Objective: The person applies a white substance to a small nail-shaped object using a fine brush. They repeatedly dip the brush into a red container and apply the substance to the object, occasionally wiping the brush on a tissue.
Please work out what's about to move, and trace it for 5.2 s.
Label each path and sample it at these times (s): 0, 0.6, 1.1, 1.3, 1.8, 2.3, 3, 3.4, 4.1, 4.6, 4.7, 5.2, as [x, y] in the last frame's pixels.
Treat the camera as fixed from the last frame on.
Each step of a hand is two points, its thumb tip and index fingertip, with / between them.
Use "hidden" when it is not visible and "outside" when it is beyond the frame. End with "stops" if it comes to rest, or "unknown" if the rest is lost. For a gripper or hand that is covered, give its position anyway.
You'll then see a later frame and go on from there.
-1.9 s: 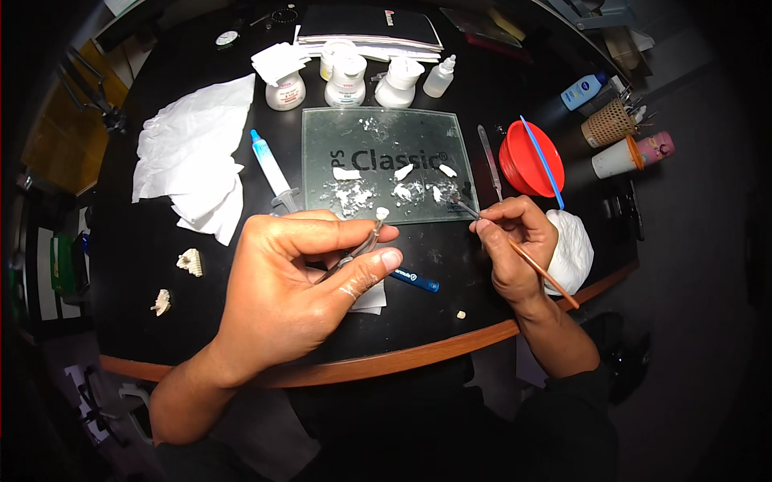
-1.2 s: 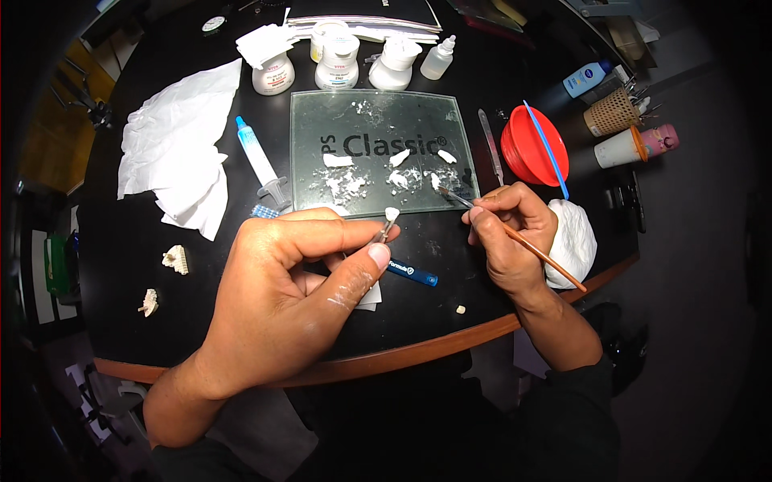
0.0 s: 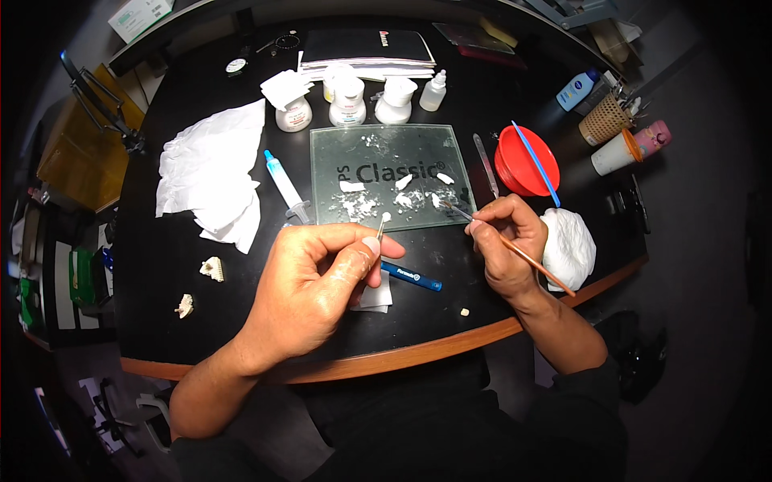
fine brush with orange-brown handle: [511, 246] [515, 242] [511, 239] [511, 238] [512, 239] [514, 238] [516, 235] [515, 234] [458, 312] [445, 315] stops
left hand: [374, 242]/[398, 255] [379, 248]/[401, 256] [384, 251]/[403, 254] [384, 251]/[403, 255] [384, 252]/[403, 255] [385, 253]/[404, 256] [388, 251]/[405, 255] [387, 248]/[403, 252] [389, 245]/[407, 241] [392, 251]/[411, 249] stops
right hand: [473, 220]/[479, 219] [472, 217]/[475, 219] [473, 217]/[474, 218] [472, 216]/[473, 218] [472, 216]/[476, 216] [475, 216]/[477, 217] [475, 215]/[475, 215] [477, 214]/[478, 214] [424, 283]/[446, 272] [413, 289]/[429, 280] stops

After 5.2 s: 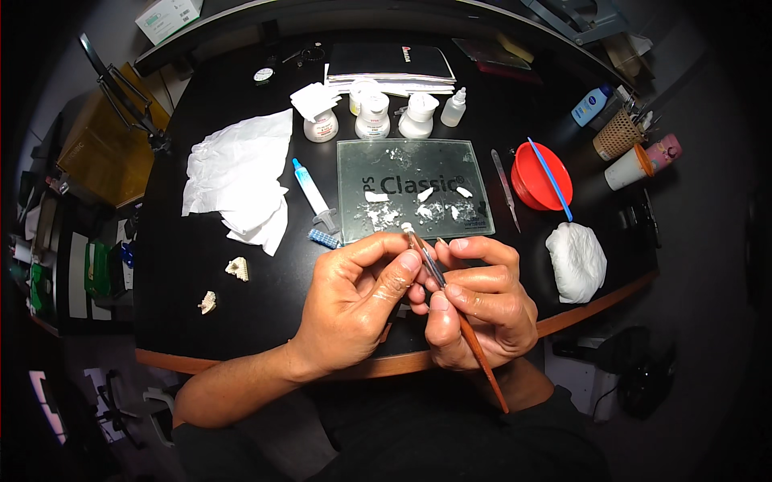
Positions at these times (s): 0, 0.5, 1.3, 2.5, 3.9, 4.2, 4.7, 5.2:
left hand: [416, 258]/[432, 259] [415, 258]/[435, 255] [415, 260]/[433, 261] [408, 253]/[436, 257] [412, 258]/[434, 265] [406, 254]/[433, 265] [398, 249]/[432, 267] [398, 249]/[436, 271]

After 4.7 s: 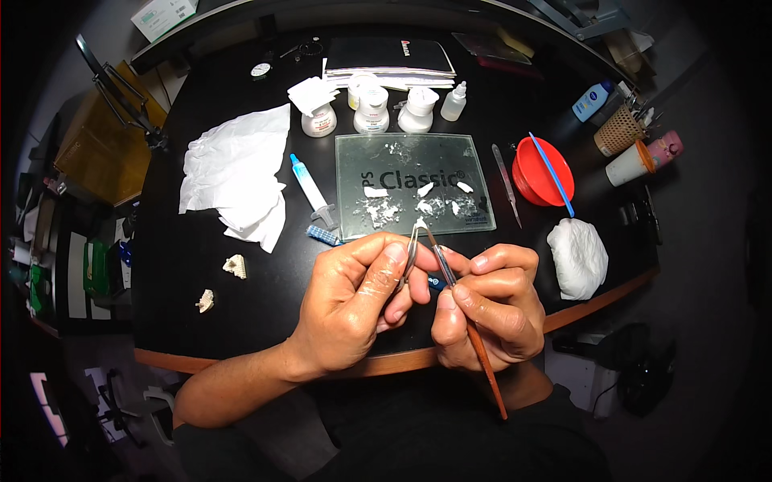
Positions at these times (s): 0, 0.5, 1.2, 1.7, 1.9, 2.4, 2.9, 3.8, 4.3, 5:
left hand: [398, 246]/[432, 264] [398, 246]/[436, 268] [403, 247]/[433, 266] [404, 251]/[432, 262] [410, 253]/[433, 263] [414, 255]/[433, 265] [405, 250]/[434, 261] [404, 249]/[428, 263] unknown

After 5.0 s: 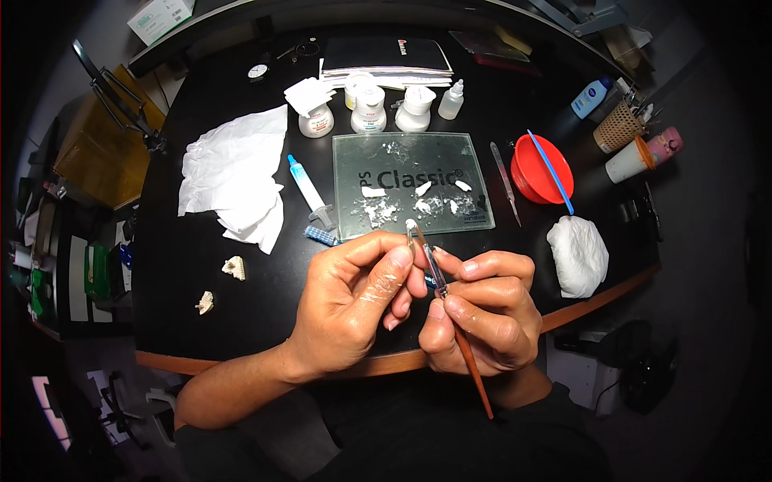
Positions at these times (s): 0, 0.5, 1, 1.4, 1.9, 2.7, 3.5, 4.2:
metal tweezers with white dental crown: [410, 237] [412, 239] [412, 246] [412, 244] [415, 244] [404, 222] [332, 149] [335, 155]
fine brush with orange-brown handle: [456, 323] [455, 324] [468, 324] [465, 323] [464, 323] [599, 189] [618, 301] [451, 243]
left hand: [401, 249]/[426, 262] [397, 247]/[428, 264] [398, 247]/[431, 266] [401, 249]/[430, 266] [406, 251]/[431, 267] [408, 240]/[412, 246] [336, 170]/[353, 162] [338, 176]/[349, 174]
right hand: [428, 300]/[445, 300] [431, 302]/[444, 303] [443, 301]/[458, 304] [438, 300]/[451, 302] [441, 302]/[456, 305] [574, 185]/[574, 180] [607, 283]/[609, 281] [419, 235]/[414, 224]

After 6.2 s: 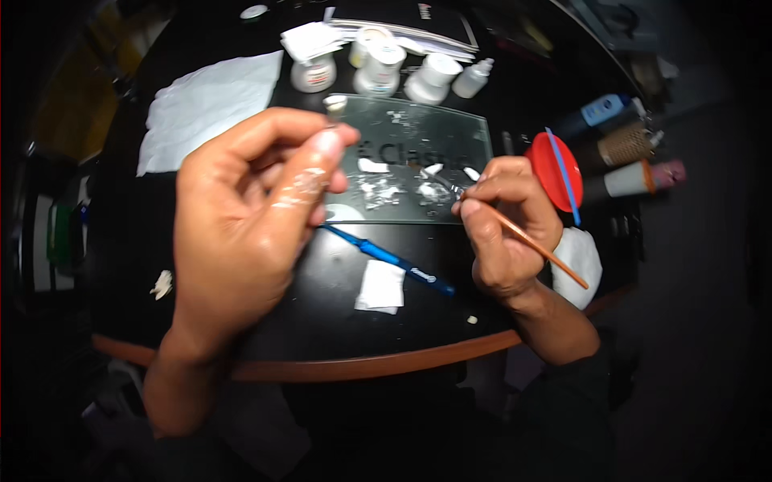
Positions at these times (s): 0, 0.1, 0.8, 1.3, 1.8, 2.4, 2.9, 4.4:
metal tweezers with white dental crown: [334, 116] [321, 122] [339, 127] [350, 116] [336, 98] [325, 79] [321, 70] [331, 80]
fine brush with orange-brown handle: [509, 225] [601, 191] [621, 286] [482, 247] [482, 246] [481, 226] [481, 209] [509, 234]
small translucent dropper bottle: [472, 80] [472, 80] [472, 80] [472, 80] [472, 80] [477, 80] [415, 188] [449, 222]
left hand: [335, 139]/[352, 140] [326, 148]/[337, 146] [338, 156]/[354, 148] [347, 141]/[359, 136] [333, 129]/[352, 127] [324, 110]/[346, 102] [322, 114]/[345, 103] [324, 117]/[345, 105]
right hand: [475, 199]/[480, 193] [584, 165]/[589, 163] [605, 262]/[608, 266] [450, 239]/[454, 225] [456, 225]/[451, 207] [469, 87]/[500, 79] [437, 202]/[465, 178] [478, 226]/[501, 208]

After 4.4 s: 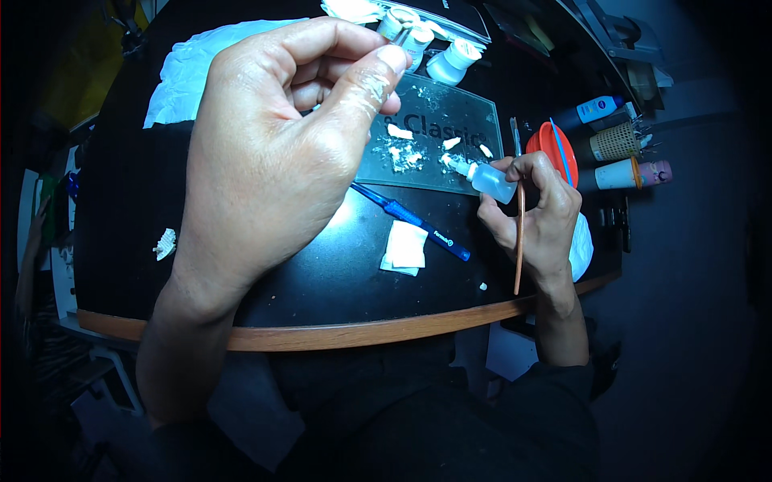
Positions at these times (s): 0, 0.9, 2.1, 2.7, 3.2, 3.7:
fine brush with orange-brown handle: [520, 205] [516, 121] [579, 183] [504, 239] [501, 246] [503, 240]
small translucent dropper bottle: [486, 180] [496, 95] [515, 79] stops
light blue mixing spatula: [563, 159] [563, 159] [570, 158] [478, 197] stops
right hand: [491, 196]/[514, 181] [475, 102]/[508, 94] [567, 156]/[574, 161] [484, 214]/[484, 205] stops

